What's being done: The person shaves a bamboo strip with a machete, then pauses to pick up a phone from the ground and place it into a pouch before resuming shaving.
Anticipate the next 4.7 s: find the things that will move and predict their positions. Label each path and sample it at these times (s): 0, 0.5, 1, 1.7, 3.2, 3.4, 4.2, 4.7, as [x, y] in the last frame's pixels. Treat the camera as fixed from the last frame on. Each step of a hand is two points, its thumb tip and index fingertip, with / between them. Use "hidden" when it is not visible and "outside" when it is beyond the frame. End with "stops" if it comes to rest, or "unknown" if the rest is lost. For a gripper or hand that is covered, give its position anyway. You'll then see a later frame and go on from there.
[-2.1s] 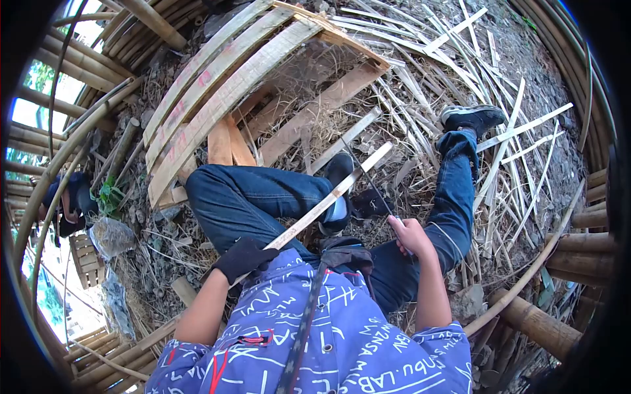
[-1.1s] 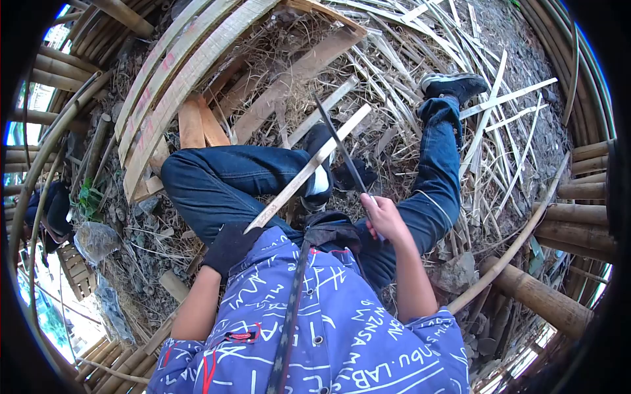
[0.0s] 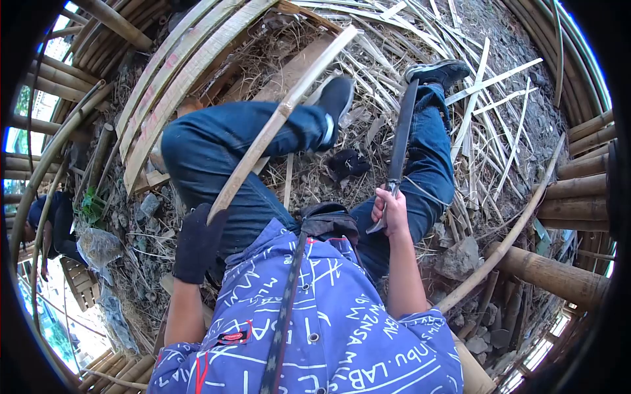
long bamboo strip: [258, 148] [287, 158] [303, 154] [300, 152] [317, 150] [337, 103] [346, 104] [354, 98]
machete: [400, 146] [392, 128] [370, 86] [379, 135] [395, 121] [403, 106] [366, 94] [359, 107]
left hand: [223, 210]/[216, 214] [248, 196]/[235, 196] [258, 191]/[240, 197] [258, 189]/[240, 197] [264, 208]/[261, 198] [290, 182]/[290, 174] [313, 138]/[305, 147] [309, 146]/[303, 151]
right hand: [377, 185]/[382, 188] [362, 180]/[370, 180] [343, 135]/[347, 136] [380, 164]/[385, 175] [372, 193]/[363, 204] [383, 195]/[374, 206] [376, 142]/[386, 156] [383, 148]/[394, 161]

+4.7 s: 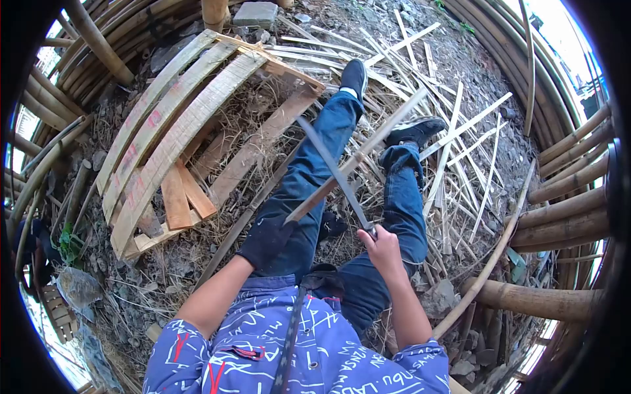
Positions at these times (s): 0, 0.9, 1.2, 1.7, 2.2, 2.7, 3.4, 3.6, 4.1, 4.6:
long bamboo strip: [338, 174] [332, 189] [334, 194] [343, 197] [341, 192] [334, 187] [333, 184] [327, 186] [338, 191] [311, 221]
machete: [342, 181] [352, 174] [360, 171] [364, 191] [346, 178] [335, 180] [329, 186] [327, 190] [349, 161] [380, 157]
left hand: [296, 223]/[289, 225] [289, 224]/[279, 224] [289, 226]/[282, 225] [294, 227]/[287, 227] [291, 229]/[286, 226] [289, 227]/[284, 224] [289, 226]/[283, 221] [289, 226]/[284, 218] [291, 245]/[290, 239] [248, 291]/[245, 269]
right hand: [364, 223]/[374, 231] [364, 220]/[376, 228] [367, 214]/[378, 225] [368, 222]/[376, 231] [358, 226]/[369, 234] [357, 225]/[375, 230] [336, 235]/[347, 245] [321, 243]/[330, 256] [303, 219]/[315, 225] [315, 216]/[327, 218]

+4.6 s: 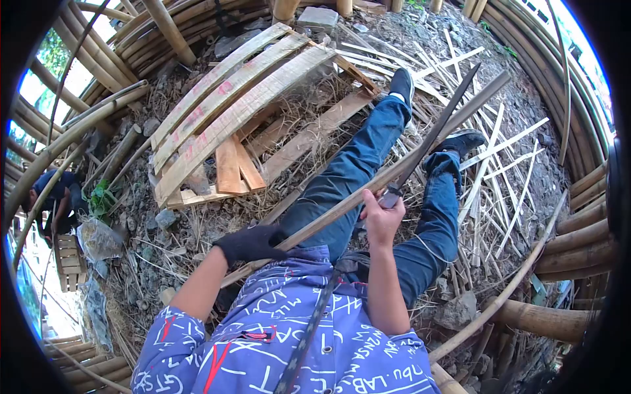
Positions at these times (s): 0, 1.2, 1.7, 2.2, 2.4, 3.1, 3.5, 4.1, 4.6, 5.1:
long bamboo strip: [360, 196] [382, 164] [380, 152] [377, 145] [348, 152] [372, 152] [367, 163] [375, 170] [370, 168] [381, 168]
machete: [428, 141] [342, 162] [366, 140] [311, 148] [373, 137] [358, 145] [389, 142] [363, 154] [376, 153] [360, 158]
left hand: [288, 253]/[288, 234] [321, 203]/[315, 205] [310, 199]/[307, 190] [308, 194]/[304, 189] [297, 197]/[291, 193] [309, 208]/[300, 211] [299, 214]/[292, 213] [306, 215]/[295, 216] [315, 215]/[304, 218] [308, 212]/[301, 211]
right hand: [367, 187]/[377, 191] [358, 227]/[366, 233] [372, 206]/[379, 217] [351, 214]/[367, 208] [373, 205]/[384, 211] [369, 213]/[378, 221] [385, 201]/[392, 213] [370, 217]/[378, 228] [374, 213]/[379, 223] [381, 215]/[391, 223]

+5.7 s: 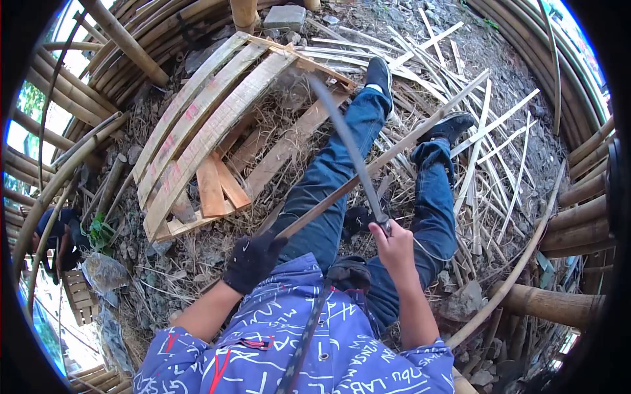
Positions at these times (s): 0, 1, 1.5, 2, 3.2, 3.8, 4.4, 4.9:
long bamboo strip: [355, 181] [350, 192] [301, 155] [274, 175] [232, 231] [198, 205] [219, 143] [290, 165]
machete: [356, 158] [409, 161] [365, 173] [372, 177] [293, 228] [335, 211] [412, 249] [499, 209]
left hand: [281, 238]/[273, 240] [273, 245]/[269, 245] [251, 215]/[239, 216] [222, 234]/[211, 235] [185, 284]/[175, 284] [132, 265]/[115, 256] [150, 216]/[130, 201] [240, 211]/[226, 195]
right hand: [373, 219]/[386, 229] [408, 207]/[410, 227] [368, 228]/[376, 246] [370, 240]/[373, 255] [316, 271]/[325, 288] [339, 294]/[344, 294] [368, 338]/[376, 330] [411, 276]/[427, 270]

